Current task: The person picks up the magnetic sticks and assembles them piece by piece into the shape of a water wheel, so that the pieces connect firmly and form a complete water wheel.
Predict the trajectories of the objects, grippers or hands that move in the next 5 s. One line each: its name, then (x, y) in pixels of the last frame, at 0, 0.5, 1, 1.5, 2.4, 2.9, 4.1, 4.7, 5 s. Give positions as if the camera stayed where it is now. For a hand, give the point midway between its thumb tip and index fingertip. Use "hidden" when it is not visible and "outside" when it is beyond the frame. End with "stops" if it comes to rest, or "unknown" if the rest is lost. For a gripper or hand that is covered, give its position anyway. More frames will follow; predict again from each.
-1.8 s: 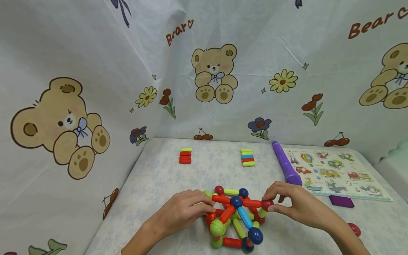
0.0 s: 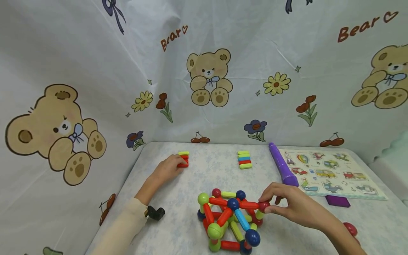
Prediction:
red magnetic stick: (183, 166) (182, 175) (209, 183) (233, 228) (235, 239) (235, 238) (233, 236) stops
left hand: (186, 169) (186, 178) (215, 187) (240, 232) (242, 243) (241, 242) (238, 241) (206, 179) (186, 161)
right hand: (264, 208) (264, 208) (264, 207) (264, 207) (263, 212) (255, 242) (252, 242) (252, 240) (262, 220)

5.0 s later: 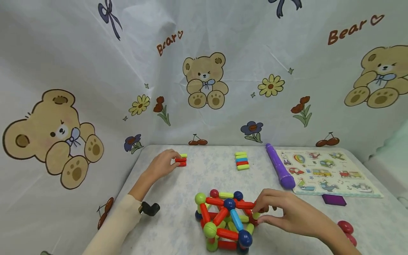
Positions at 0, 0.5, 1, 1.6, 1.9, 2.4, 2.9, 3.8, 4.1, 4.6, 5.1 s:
red magnetic stick: (182, 164) (183, 165) (196, 164) (241, 200) (248, 210) (251, 213) (254, 217) (253, 222) stops
left hand: (184, 164) (184, 168) (198, 168) (243, 203) (252, 214) (257, 219) (262, 228) (263, 237) (240, 214) (200, 200) (206, 215)
right hand: (259, 220) (265, 207) (264, 207) (264, 208) (264, 207) (265, 208) (265, 208) (264, 211) (264, 211) (262, 215) (257, 216)

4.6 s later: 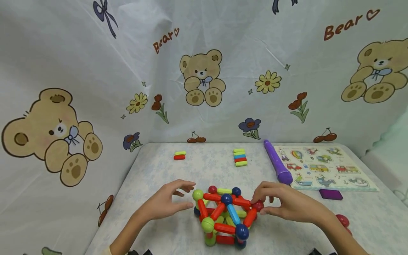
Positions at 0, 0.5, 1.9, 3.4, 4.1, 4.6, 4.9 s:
magnetic stick-and-ball wheel structure: (226, 215) (226, 215) (223, 192) stops
red magnetic stick: (202, 209) (202, 209) (202, 184) stops
red magnetic stick: (224, 228) (225, 228) (222, 198) stops
red magnetic stick: (250, 217) (250, 217) (243, 189) stops
left hand: (198, 196) (205, 211) (206, 189) stops
right hand: (259, 210) (254, 211) (245, 190) stops

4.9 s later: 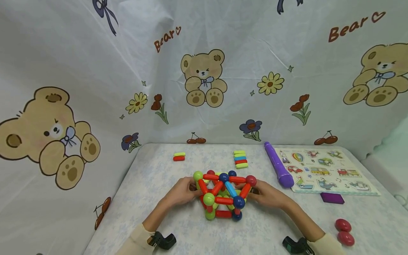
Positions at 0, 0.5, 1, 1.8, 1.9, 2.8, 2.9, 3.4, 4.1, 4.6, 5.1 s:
red magnetic stick: (203, 187) (204, 187) (204, 187) (204, 187) (204, 187) (204, 190) (204, 190) (204, 192) (204, 195) (205, 197) (205, 201)
red magnetic stick: (224, 200) (224, 200) (224, 201) (225, 202) (225, 202) (225, 205) (225, 206) (226, 208) (226, 211) (226, 214) (227, 217)
red magnetic stick: (245, 191) (246, 191) (246, 191) (246, 192) (246, 192) (247, 194) (247, 194) (248, 196) (249, 199) (249, 202) (250, 206)
right hand: (243, 191) (243, 191) (243, 190) (244, 190) (244, 189) (247, 188) (247, 188) (248, 185) stops

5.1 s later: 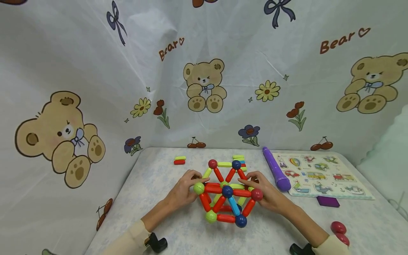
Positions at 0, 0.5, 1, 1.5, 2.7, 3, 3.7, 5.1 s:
red magnetic stick: (205, 203) (206, 206) (207, 208) (207, 212) (208, 218) stops
red magnetic stick: (226, 219) (227, 221) (228, 223) stops
red magnetic stick: (249, 208) (250, 211) (251, 214) (251, 217) (250, 221) stops
red magnetic stick: (179, 162) (179, 162) (179, 162) (179, 162) (179, 162) (179, 162) (182, 162) (207, 200)
left hand: (208, 186) (207, 186) (212, 187) (212, 188) (212, 191) (208, 193) (184, 163) (211, 201)
right hand: (249, 188) (250, 190) (250, 192) (251, 194) (255, 195) (255, 195) (262, 191) (260, 188)

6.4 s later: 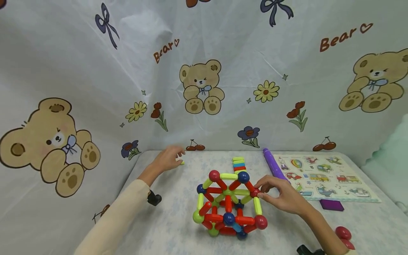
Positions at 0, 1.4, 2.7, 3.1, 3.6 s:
lime green magnetic stick: (180, 163) (204, 185) (221, 210) stops
left hand: (186, 159) (208, 186) (220, 209) (207, 211) (203, 216)
right hand: (260, 192) (260, 192) (318, 208) (341, 226) (338, 230)

